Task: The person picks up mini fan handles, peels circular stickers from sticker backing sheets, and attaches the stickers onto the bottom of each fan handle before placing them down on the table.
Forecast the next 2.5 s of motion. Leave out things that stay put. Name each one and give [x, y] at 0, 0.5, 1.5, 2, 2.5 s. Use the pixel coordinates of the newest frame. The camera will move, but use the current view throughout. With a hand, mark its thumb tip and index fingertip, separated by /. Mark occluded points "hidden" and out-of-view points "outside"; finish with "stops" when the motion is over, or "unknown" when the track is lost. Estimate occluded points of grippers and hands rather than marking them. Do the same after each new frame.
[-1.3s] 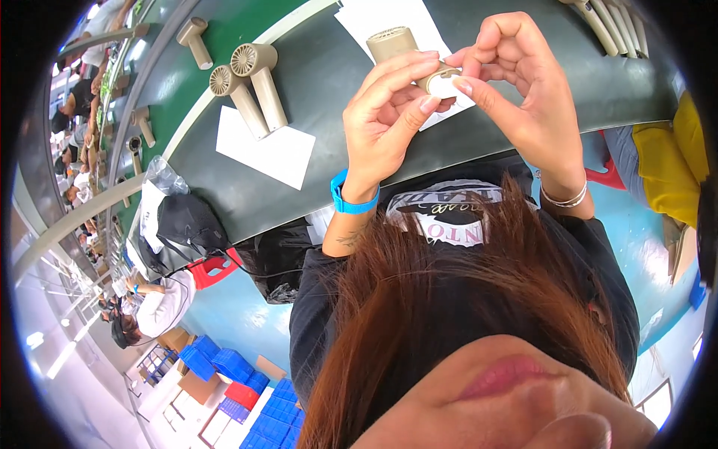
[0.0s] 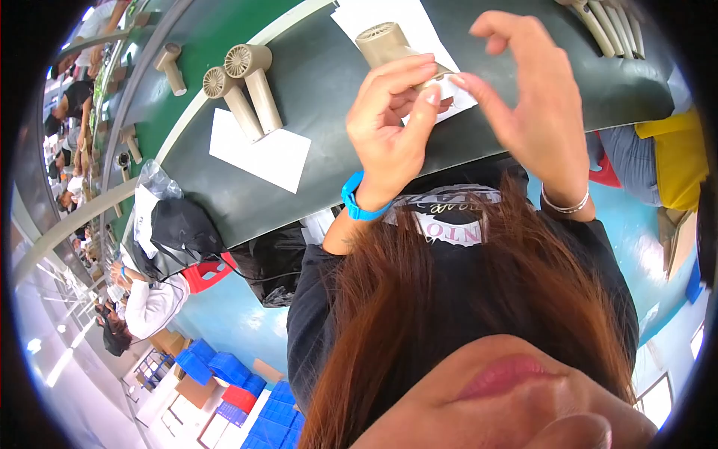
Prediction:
beige mini handheld fan: [404, 61] [325, 51] outside outside outside
small translucent sticker: hidden hidden hidden [413, 92] [477, 20]
left hand: [429, 87]/[427, 67] [396, 73]/[374, 62] [396, 66]/[383, 46] [401, 78]/[384, 55] [397, 75]/[379, 52]
right hand: [476, 68]/[479, 25] [407, 66]/[369, 44] [421, 76]/[417, 68] [421, 105]/[417, 96] [497, 37]/[500, 23]

